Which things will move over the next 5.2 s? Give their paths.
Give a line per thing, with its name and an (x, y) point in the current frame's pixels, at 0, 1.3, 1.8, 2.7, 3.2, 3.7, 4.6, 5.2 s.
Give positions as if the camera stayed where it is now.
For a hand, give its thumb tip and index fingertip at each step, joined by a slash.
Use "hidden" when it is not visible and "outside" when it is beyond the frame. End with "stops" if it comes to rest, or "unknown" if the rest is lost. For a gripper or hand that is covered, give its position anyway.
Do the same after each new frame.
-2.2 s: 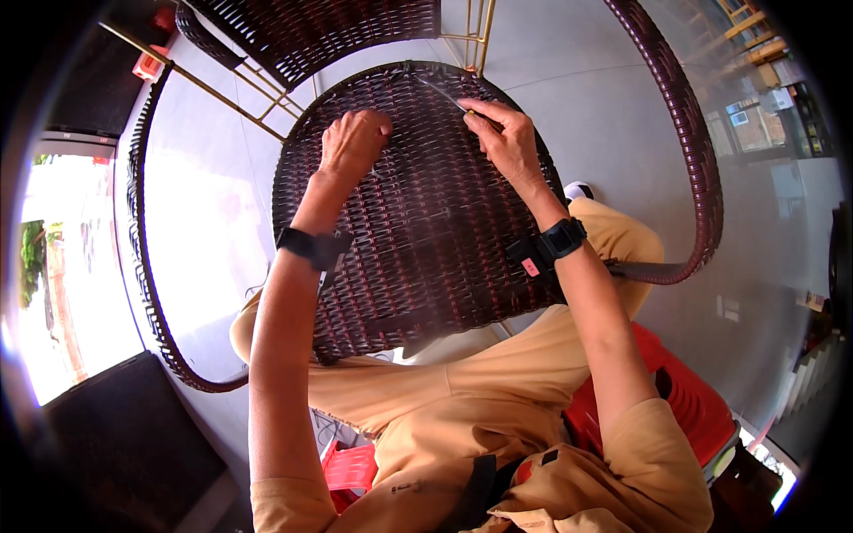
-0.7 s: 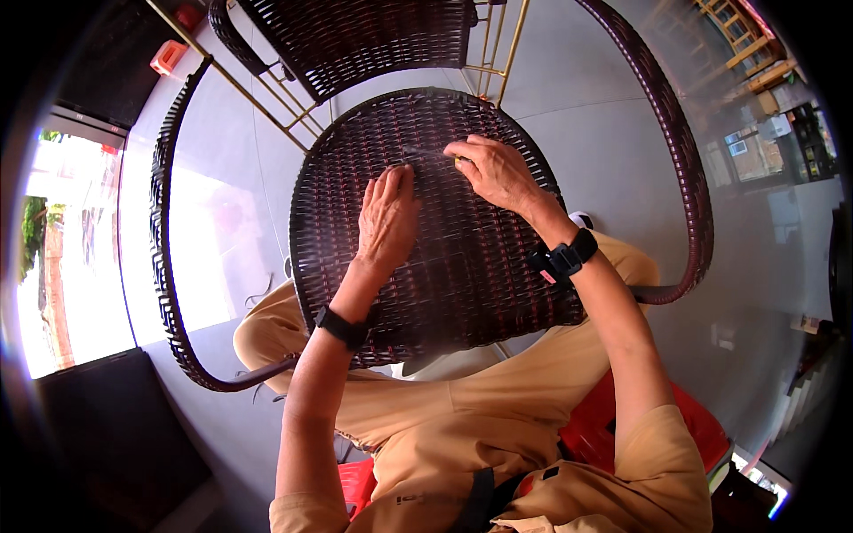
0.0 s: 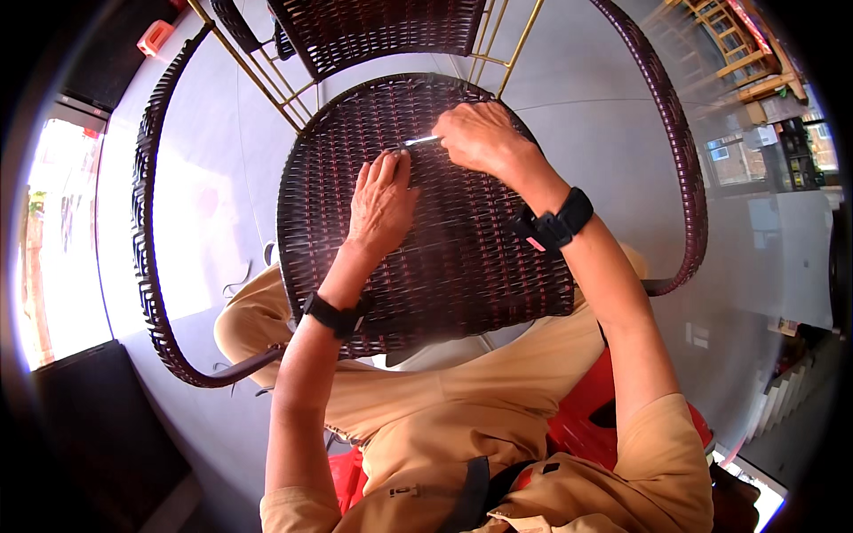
yellow-handled screwdriver: (440, 136) (417, 120) (407, 121) (419, 124) (421, 129) (417, 135) (417, 131) (448, 120)
left hand: (412, 187)/(406, 149) (415, 191)/(405, 150) (420, 195)/(410, 152) (417, 191)/(412, 151) (398, 137)/(404, 130) (404, 136)/(407, 132) (395, 138)/(399, 134) (381, 109)/(379, 108)
right hand: (454, 140)/(453, 140) (418, 128)/(424, 130) (401, 139)/(411, 135) (422, 138)/(424, 138) (420, 143)/(424, 139) (419, 145)/(426, 141) (421, 143)/(426, 142) (431, 131)/(433, 130)

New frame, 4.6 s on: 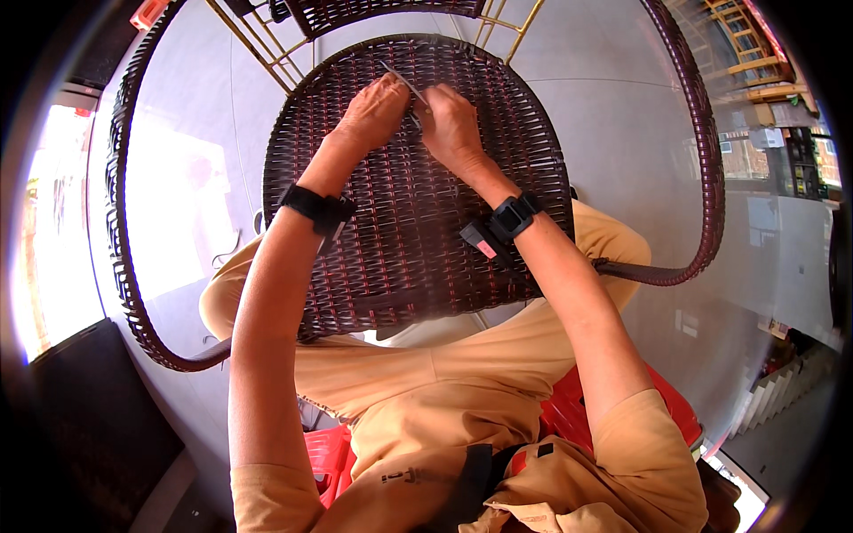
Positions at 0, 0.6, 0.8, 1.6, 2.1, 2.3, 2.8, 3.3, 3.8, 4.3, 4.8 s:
yellow-handled screwdriver: (417, 95) (455, 84) (454, 85) (448, 94) (428, 92) (423, 89) (426, 91) hidden hidden hidden hidden
left hand: (393, 101)/(397, 97) (379, 70)/(377, 69) (368, 71)/(364, 66) (411, 140)/(408, 126) (403, 139)/(402, 136) (403, 140)/(403, 137) (404, 141)/(403, 137) (403, 141)/(403, 131) (380, 162)/(362, 127) unknown
right hand: (421, 107)/(427, 106) (433, 95)/(434, 94) (433, 95)/(434, 97) (461, 90)/(449, 85) (458, 83)/(443, 88) (447, 78)/(444, 89) (442, 89)/(428, 87) (425, 83)/(409, 76) (415, 95)/(422, 87) (397, 95)/(400, 88) (398, 94)/(403, 87)

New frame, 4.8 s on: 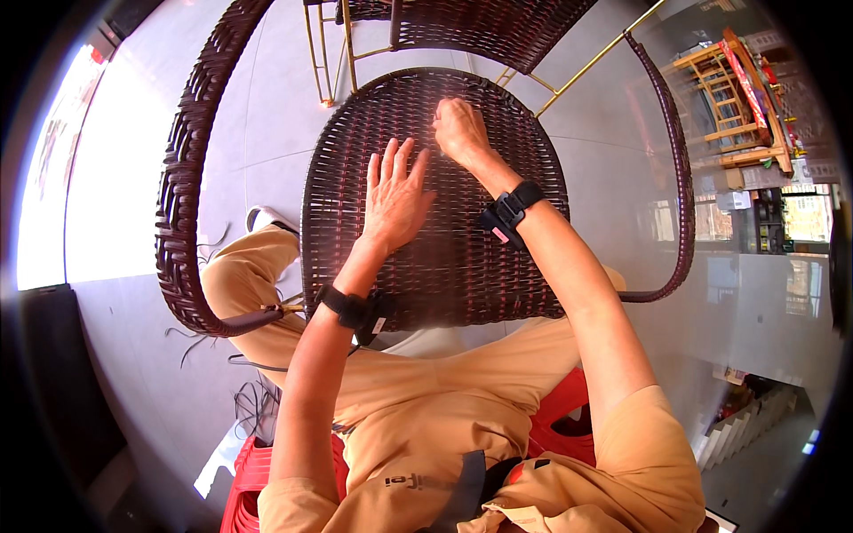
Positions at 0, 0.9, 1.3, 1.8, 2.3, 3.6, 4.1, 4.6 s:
thin dark rattan strip: hidden (463, 94) (476, 70) (480, 83) hidden (465, 95) (464, 164) (504, 169)
right hand: (435, 122)/(440, 117) (477, 41)/(477, 42) (444, 93)/(440, 76) (445, 103)/(440, 105) (447, 96)/(440, 108) (453, 103)/(447, 118) (465, 171)/(450, 178) (509, 177)/(513, 172)

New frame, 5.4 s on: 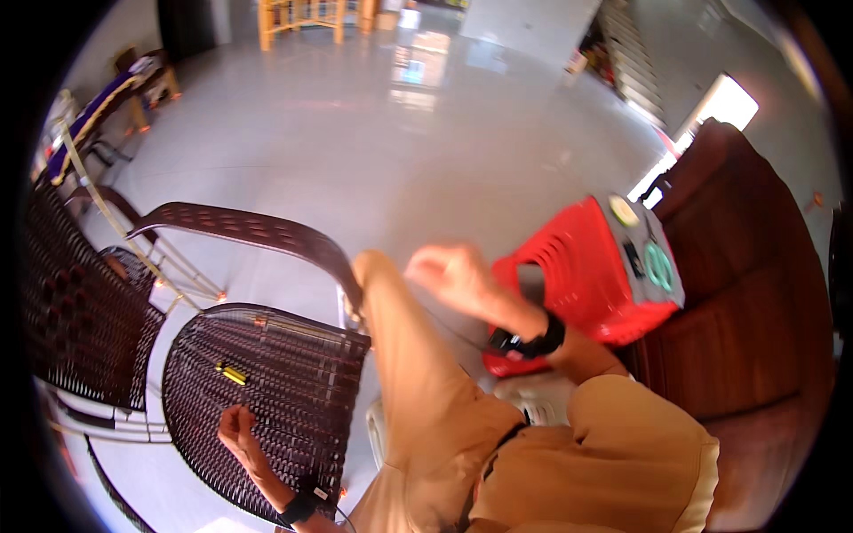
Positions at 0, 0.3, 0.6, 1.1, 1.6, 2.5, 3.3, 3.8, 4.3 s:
thin dark rattan strip: (223, 399) (224, 406) (220, 412) (221, 417) (225, 415) (227, 410) (227, 412) (224, 416) hidden
black utility knife: (633, 259) (633, 259) (628, 254) (620, 217) (288, 370) (280, 383) (278, 388) (532, 240) hidden
left hand: (241, 406)/(247, 408) (237, 410)/(247, 420) (235, 417)/(244, 427) (241, 420)/(246, 424) (248, 411)/(252, 411) (255, 407)/(257, 407) (255, 409)/(256, 409) (239, 416)/(245, 419) (247, 411)/(248, 411)
right hand: (413, 268)/(415, 264) (643, 198)/(643, 201) (632, 247)/(639, 253) (621, 203)/(618, 203) (269, 360)/(293, 372) (265, 384)/(283, 390) (266, 388)/(281, 395) (556, 230)/(565, 223) (568, 213)/(575, 202)

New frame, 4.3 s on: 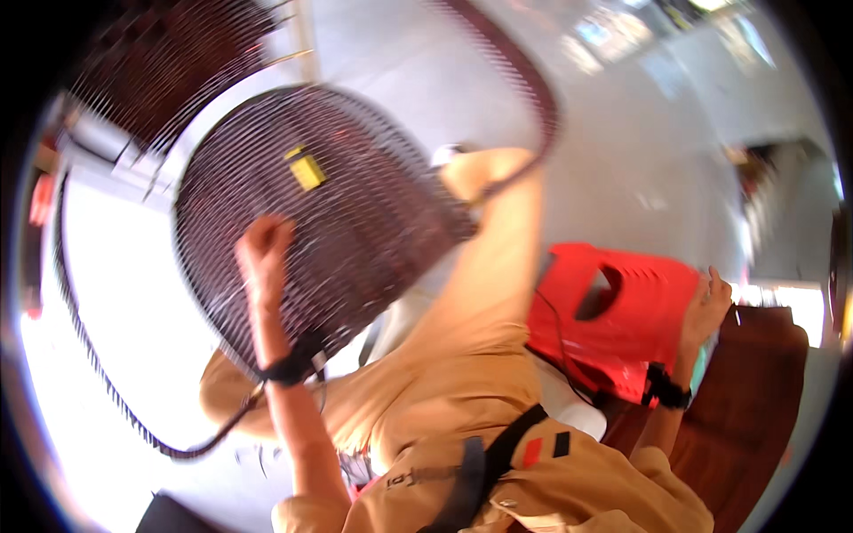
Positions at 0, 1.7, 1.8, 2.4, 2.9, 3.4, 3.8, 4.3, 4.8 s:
yellow-handled screwdriver: (297, 156) (297, 156) (297, 156) (297, 156) (297, 156) (312, 146) (283, 156) (282, 179) (273, 183)
thin dark rattan strip: hidden (265, 208) (264, 210) (263, 211) (266, 210) (251, 211) (198, 185) (249, 187) (255, 187)
left hand: (286, 225)/(286, 224) (292, 217)/(301, 221) (291, 220)/(299, 222) (288, 222)/(295, 222) (293, 220)/(298, 221) (266, 212)/(273, 214) (198, 179)/(205, 178) (248, 186)/(251, 192) (252, 189)/(254, 194)
right hand: (700, 273)/(709, 271) (354, 203)/(351, 197) (316, 213)/(317, 197) (332, 131)/(331, 141) (289, 207)/(296, 211) (317, 157)/(322, 127) (296, 155)/(288, 145) (293, 180)/(287, 172) (301, 193)/(282, 177)

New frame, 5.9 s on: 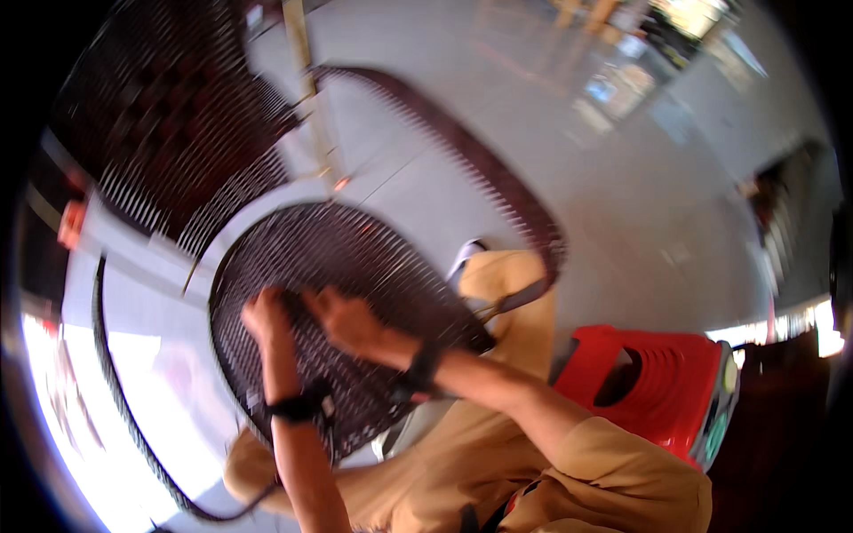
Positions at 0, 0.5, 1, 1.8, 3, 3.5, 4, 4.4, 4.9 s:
left hand: (272, 286)/(280, 288) (266, 282)/(272, 298) (280, 269)/(285, 277) (247, 279)/(263, 289) (280, 283)/(279, 282) stops
right hand: (326, 316)/(308, 283) (323, 320)/(304, 286) (330, 303)/(312, 283) (332, 305)/(313, 277) (335, 300)/(316, 276) (337, 309)/(312, 285) (331, 305)/(312, 287) stops

